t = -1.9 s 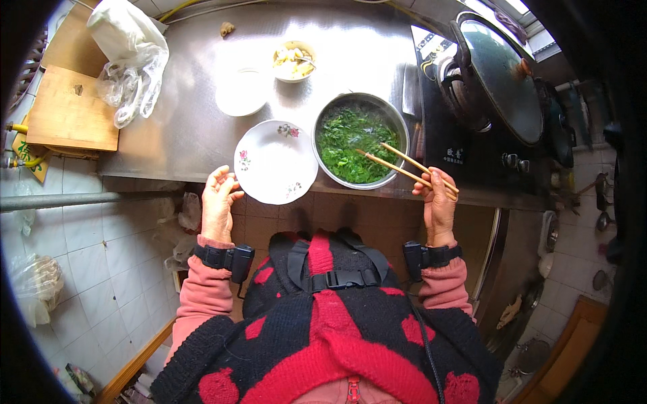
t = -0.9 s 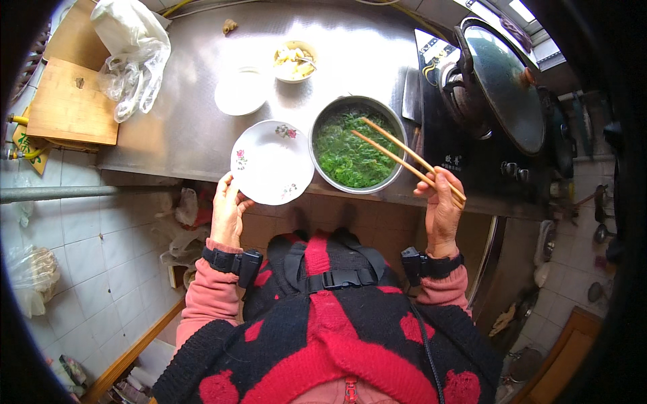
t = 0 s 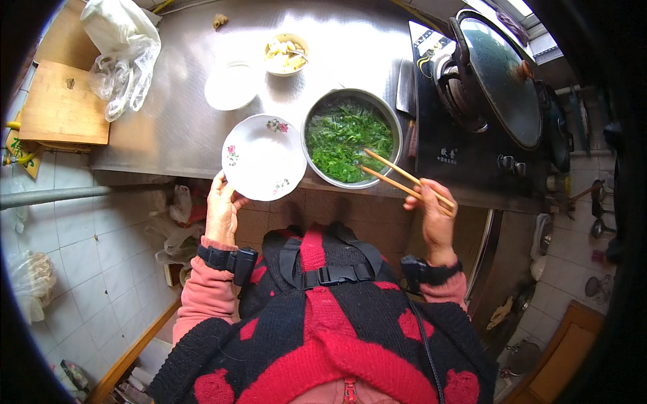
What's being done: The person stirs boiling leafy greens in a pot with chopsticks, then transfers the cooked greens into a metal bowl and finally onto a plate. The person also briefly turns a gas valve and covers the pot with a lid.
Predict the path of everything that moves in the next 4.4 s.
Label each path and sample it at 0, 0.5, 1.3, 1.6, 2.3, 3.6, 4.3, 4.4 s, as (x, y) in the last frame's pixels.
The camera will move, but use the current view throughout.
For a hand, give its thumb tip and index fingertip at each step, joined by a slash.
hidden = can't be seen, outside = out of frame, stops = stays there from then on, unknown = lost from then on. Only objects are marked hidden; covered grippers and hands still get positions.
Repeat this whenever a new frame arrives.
pair of wooden chopsticks: (407, 183) (412, 153) (417, 170) (424, 177) (445, 147) (453, 143) (460, 115) (406, 127)
large clump of cooked greens: hidden hidden hidden hidden (370, 111) (378, 100) (334, 81) (296, 121)
left hand: (235, 177)/(232, 167) (236, 177)/(234, 167) (237, 178)/(234, 168) (237, 180)/(235, 169) (239, 181)/(235, 171) (243, 187)/(241, 177) (241, 195)/(239, 173) (243, 196)/(242, 172)
right hand: (427, 187)/(423, 178) (437, 162)/(429, 154) (465, 188)/(449, 180) (465, 193)/(454, 182) (494, 177)/(480, 169) (502, 181)/(487, 171) (521, 161)/(500, 153) (490, 159)/(465, 154)

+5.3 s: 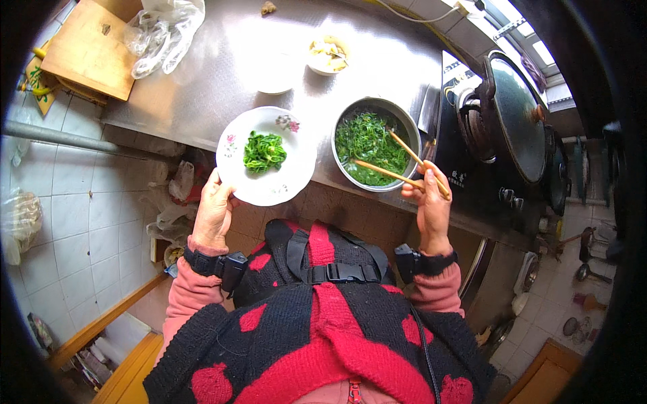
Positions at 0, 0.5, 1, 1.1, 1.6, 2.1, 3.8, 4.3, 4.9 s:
pair of wooden chopsticks: (406, 169) (422, 173) (415, 172) (421, 183) (419, 181) (407, 169) (475, 158) (427, 179) (430, 165)
white floral dish: (266, 156) (263, 151) (276, 144) stops
large clump of cooked greens: (264, 151) (262, 147) (275, 140) stops
left hand: (235, 183)/(236, 166) (237, 174)/(238, 160) (254, 163)/(252, 155) stops
right hand: (433, 173)/(427, 163) (464, 190)/(450, 186) (458, 189)/(446, 182) (463, 193)/(452, 185) (448, 192)/(438, 186) (434, 181)/(425, 178) (517, 217)/(504, 198) (451, 192)/(443, 185) (455, 175)/(447, 169)

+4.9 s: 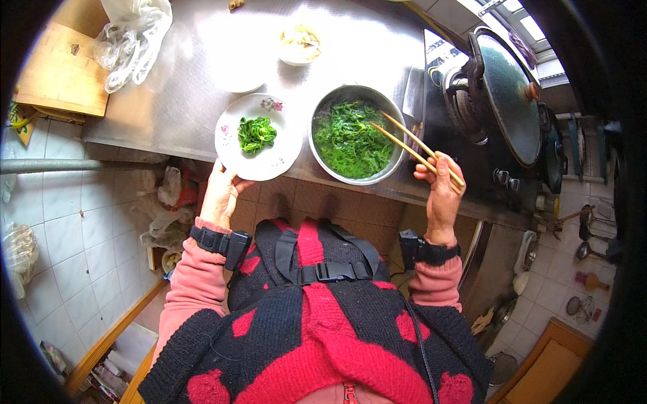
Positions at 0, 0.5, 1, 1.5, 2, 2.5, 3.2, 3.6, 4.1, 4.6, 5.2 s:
pair of wooden chopsticks: (421, 151) (449, 149) (440, 166) (427, 164) (470, 151) (433, 157) (407, 145) (428, 150) (403, 158) (407, 147) (406, 163)
white floral dish: (259, 137) (254, 145) (255, 147) (254, 152) (262, 150) (262, 150) (252, 151) (239, 150) (244, 146) (247, 143) hidden
large clump of cooked greens: (257, 134) (253, 142) (254, 144) (252, 149) (260, 145) (259, 144) (251, 149) (239, 150) (245, 146) (248, 143) hidden
small clump of cooked greens: hidden hidden hidden hidden (405, 97) (362, 114) (263, 161) hidden hidden hidden hidden
left hand: (238, 163)/(234, 150) (232, 167)/(230, 157) (233, 174)/(230, 161) (227, 181)/(225, 165) (231, 182)/(229, 160) (230, 178)/(231, 158) (222, 179)/(222, 164) (213, 180)/(213, 165) (218, 172)/(218, 160) (221, 170)/(221, 157) unknown
right hand: (448, 161)/(439, 154) (497, 183)/(482, 172) (474, 180)/(464, 172) (459, 173)/(448, 168) (518, 191)/(502, 178) (486, 181)/(468, 174) (435, 151)/(428, 144) (470, 165)/(454, 160) (433, 168)/(425, 161) (437, 158)/(428, 151) (433, 165)/(425, 158)

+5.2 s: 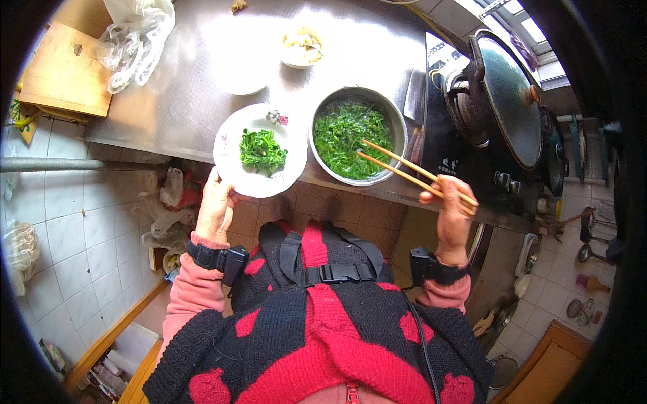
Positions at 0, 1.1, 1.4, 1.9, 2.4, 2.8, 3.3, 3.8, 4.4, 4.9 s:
pair of wooden chopsticks: (419, 177) (349, 171) (344, 164) (322, 181) (425, 157) (439, 161) (440, 165) (435, 180) (471, 154) (487, 144)
small clump of cooked greens: hidden hidden hidden hidden hidden hidden hidden (364, 145) (399, 98) (408, 81)
right hand: (444, 179)/(436, 172) (398, 177)/(383, 172) (405, 161)/(386, 159) (366, 179)/(352, 178) (463, 174)/(452, 164) (481, 184)/(465, 174) (474, 183)/(463, 174) (480, 197)/(465, 189) (525, 207)/(511, 189) (537, 208)/(521, 191)

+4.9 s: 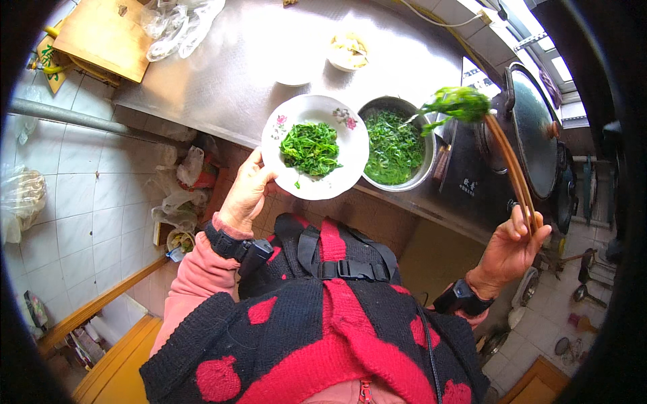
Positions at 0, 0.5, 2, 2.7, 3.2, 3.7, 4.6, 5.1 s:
pair of wooden chopsticks: (515, 172) (449, 173) (442, 208) (463, 202) (464, 182) (425, 155) (315, 79) (292, 64)
white floral dish: (314, 147) (308, 144) (212, 83) stops
round metal pot: (393, 143) (393, 143) (398, 142) (409, 141) stops
large clump of cooked greens: (309, 149) (304, 148) (213, 85) stops
small clump of cooked greens: (457, 105) (317, 135) hidden hidden hidden hidden hidden hidden
left hand: (280, 170)/(281, 150) (267, 167)/(268, 152) (367, 166)/(363, 143) (382, 167)/(373, 146) (326, 151)/(320, 140) (258, 153)/(262, 144) (223, 168)/(229, 161) (187, 159)/(195, 154)
right hand: (548, 233)/(538, 216) (501, 198)/(486, 189) (474, 231)/(466, 222) (495, 226)/(486, 217) (472, 216)/(475, 207) (414, 189)/(416, 173) (315, 121)/(306, 103) (314, 74)/(305, 53)

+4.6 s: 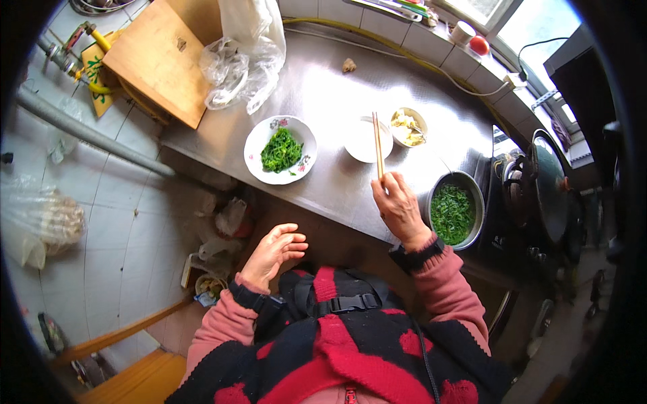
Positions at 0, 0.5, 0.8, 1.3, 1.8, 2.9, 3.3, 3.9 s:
pair of wooden chopsticks: (380, 157) (357, 138) stops
left hand: (291, 234)/(295, 227) (251, 221)/(257, 216) (263, 215)/(267, 211) (274, 209)/(277, 208) (269, 208)/(273, 209) (268, 200)/(270, 203) (266, 199)/(269, 201) unknown
right hand: (383, 198)/(377, 182) (384, 155)/(378, 135) (487, 50)/(485, 46) (521, 62)/(519, 62) (522, 88)/(521, 87) (518, 95)/(517, 95) (512, 90)/(514, 91) (518, 88)/(512, 84)

